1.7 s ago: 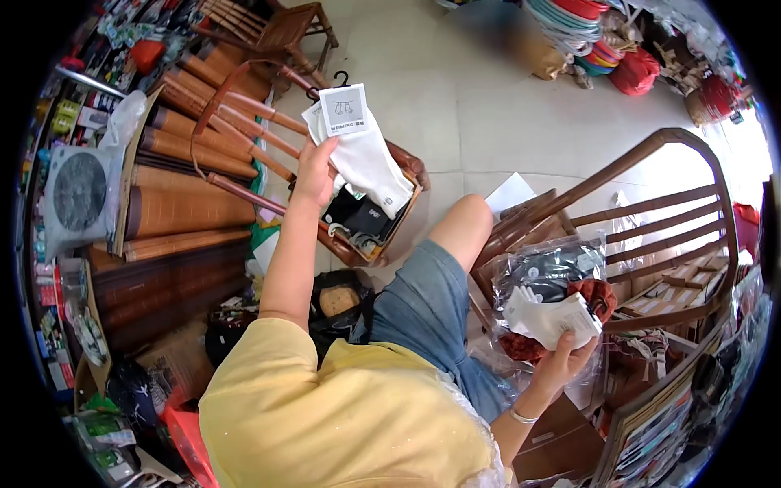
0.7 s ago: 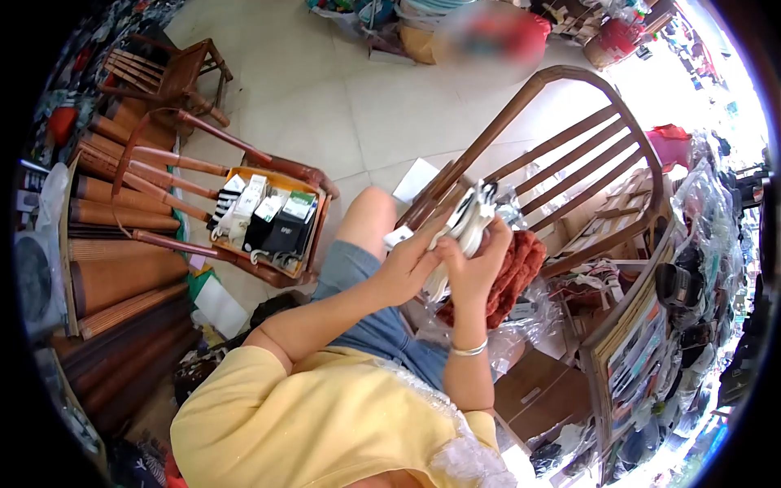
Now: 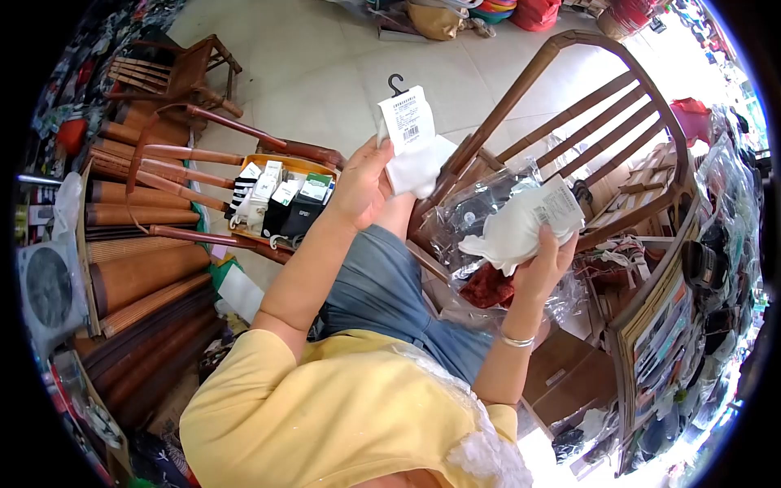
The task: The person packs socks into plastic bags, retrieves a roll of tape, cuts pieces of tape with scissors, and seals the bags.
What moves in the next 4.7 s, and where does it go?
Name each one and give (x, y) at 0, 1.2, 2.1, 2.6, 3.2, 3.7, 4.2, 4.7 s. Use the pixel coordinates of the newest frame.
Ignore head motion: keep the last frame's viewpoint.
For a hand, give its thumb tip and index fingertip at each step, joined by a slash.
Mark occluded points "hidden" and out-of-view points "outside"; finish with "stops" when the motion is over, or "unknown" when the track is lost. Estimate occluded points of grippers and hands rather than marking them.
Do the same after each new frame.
white socks with label and black hooks: (412, 144) (478, 229) hidden hidden hidden hidden hidden hidden
stack of white socks: (525, 227) (494, 225) (492, 258) (497, 242) (481, 239) (465, 206) (380, 176) (343, 175)
clear plastic bag with socks: hidden hidden (596, 438) (596, 438) (589, 437) (599, 419) (520, 339) (504, 240)
white ankle socks with label: hidden hidden (597, 425) (597, 425) (597, 425) (578, 398) (512, 313) (514, 226)
left hand: (391, 141)/(410, 131) (474, 206)/(479, 183) (496, 241)/(495, 226) (499, 233)/(497, 221) (483, 230)/(482, 212) (464, 195)/(464, 182) (372, 167)/(375, 155) (331, 167)/(333, 155)
right hand: (546, 226)/(562, 205) (489, 233)/(512, 211) (515, 343)/(520, 328) (583, 423)/(578, 407) (576, 428)/(573, 416) (574, 484)/(575, 476) (628, 428)/(626, 417) (527, 338)/(521, 330)

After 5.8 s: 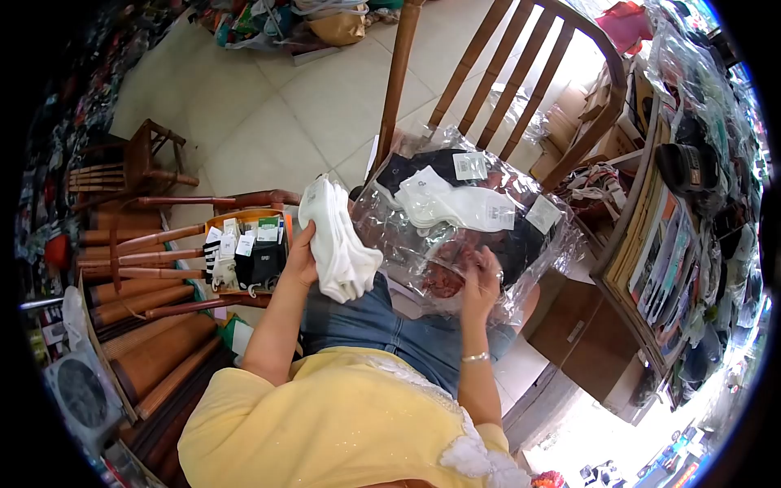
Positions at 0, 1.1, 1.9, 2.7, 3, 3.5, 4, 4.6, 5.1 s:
stack of white socks: (334, 238) hidden (337, 237) (327, 240) (323, 241) (402, 288) (407, 331) (420, 279) (413, 192)
white ankle socks with label: (454, 204) (474, 225) (492, 240) stops
black socks with white label: (430, 168) (430, 168) (428, 175) (453, 207) (447, 210) stops
right hand: (472, 268)/(484, 250) (483, 234)/(499, 215) (411, 211)/(405, 190) (457, 254)/(452, 240) (397, 311)/(403, 274) (396, 307)/(402, 276) (408, 344)/(392, 323) (413, 287)/(411, 266) (411, 208)/(433, 191)

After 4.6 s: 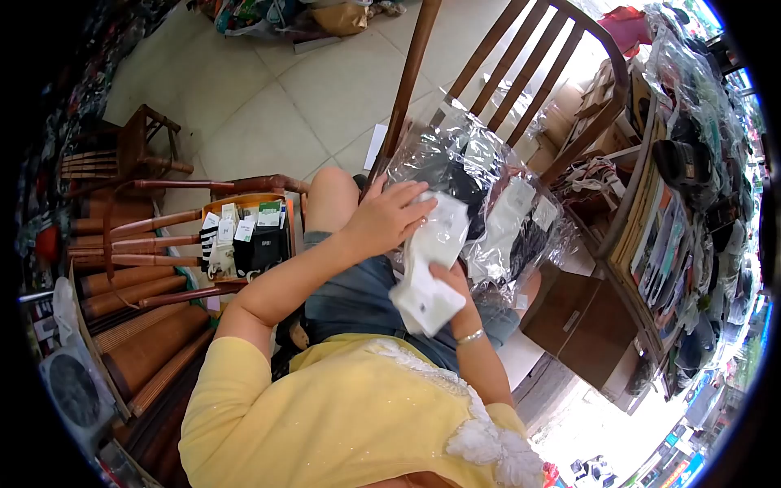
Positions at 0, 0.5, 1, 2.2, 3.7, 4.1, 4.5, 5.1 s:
stack of white socks: (431, 261) (423, 178) (421, 177) (457, 127) stops
clear plastic bag with socks: (470, 201) (473, 211) (466, 206) (464, 211) (456, 213) (483, 190) (513, 196) (513, 196)
left hand: (419, 222)/(433, 202) (394, 218)/(406, 193) (368, 218)/(376, 193) (360, 216)/(364, 194) (381, 185)/(372, 185) (418, 141)/(411, 141) (349, 143)/(346, 144) (208, 230)/(215, 244)
right hand: (428, 267)/(424, 247) (423, 190)/(444, 175) (430, 175)/(453, 160) (514, 215)/(527, 211) (524, 244)/(538, 242) (541, 202)/(552, 204) (546, 203)/(566, 215) (418, 196)/(422, 219)

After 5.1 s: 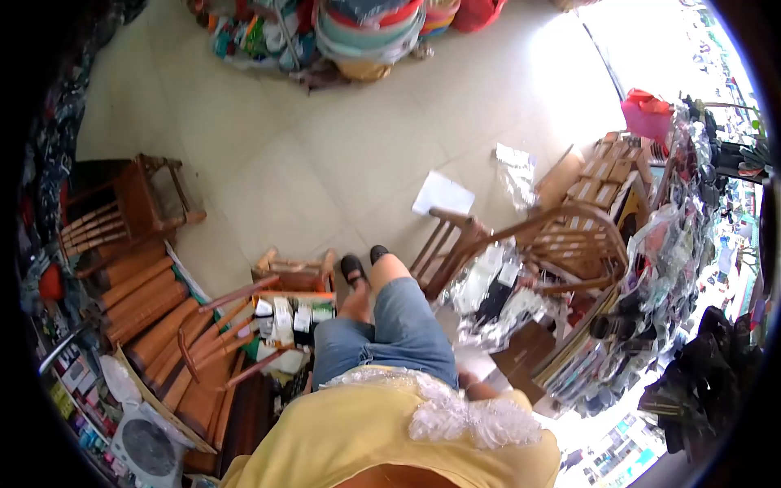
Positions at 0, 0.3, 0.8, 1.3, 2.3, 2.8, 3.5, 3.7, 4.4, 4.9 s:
roll of clear packing tape: hidden hidden hidden hidden hidden hidden outside outside (630, 15) (597, 70)
left hand: (315, 372)/(313, 370) (324, 260)/(318, 259) (478, 45)/(460, 47) outside unknown
right hand: (445, 356)/(443, 359) (459, 274)/(455, 276) (530, 74)/(515, 80) (583, 35)/(580, 40) outside outside outside outside (623, 4)/(623, 9) (594, 50)/(588, 59)

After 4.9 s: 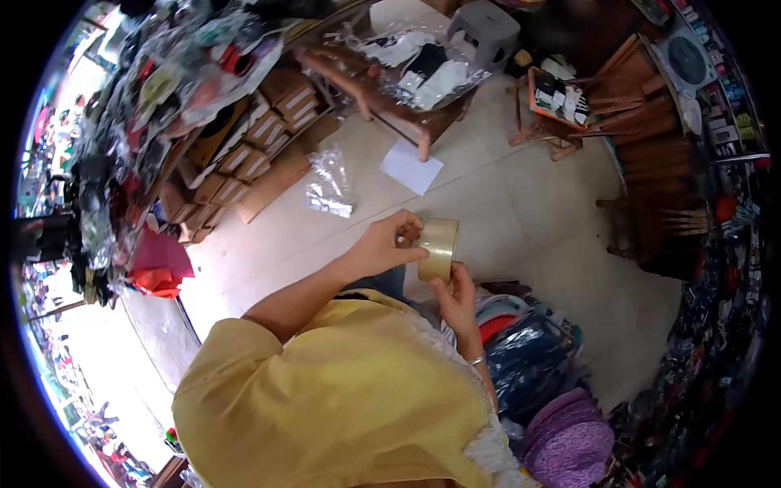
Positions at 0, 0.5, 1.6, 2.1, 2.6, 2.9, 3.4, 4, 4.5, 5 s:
roll of clear packing tape: (437, 250) (553, 124) (511, 23) (525, 26) (480, 12) (473, 27) (492, 19) (497, 18) (496, 17) (491, 22)
left hand: (421, 253)/(421, 224) (548, 116)/(545, 110) (515, 32)/(511, 31) (536, 36)/(530, 38) (493, 19)/(491, 21) (483, 33)/(484, 35) (500, 24)/(500, 26) (503, 24)/(504, 25) (504, 31)/(504, 31) (504, 24)/(502, 24)
right hand: (434, 278)/(438, 265) (558, 147)/(552, 140) (521, 20)/(516, 24) (532, 19)/(525, 25) (485, 8)/(480, 14) (476, 22)/(472, 28) (491, 14)/(490, 19) (494, 13)/(494, 17) (493, 9)/(491, 13) (488, 15)/(485, 18)

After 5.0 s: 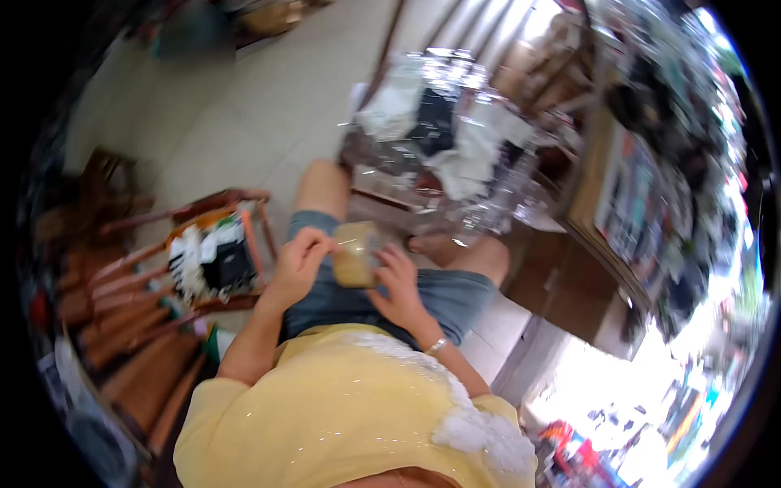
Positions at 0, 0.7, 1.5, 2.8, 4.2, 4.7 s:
roll of clear packing tape: (356, 254) (346, 256) (317, 238) (311, 235) (309, 274) (307, 273)
red-handled scissors: hidden hidden hidden (642, 292) (341, 281) (341, 280)
left hand: (322, 243)/(327, 246) (322, 241)/(326, 245) (283, 228)/(290, 233) (284, 228)/(288, 233) (288, 234)/(292, 237) (292, 246)/(298, 233)
right hand: (368, 292)/(373, 271) (361, 286)/(363, 270) (647, 259)/(654, 248) (639, 289)/(639, 290) (316, 290)/(332, 276) (317, 289)/(331, 274)

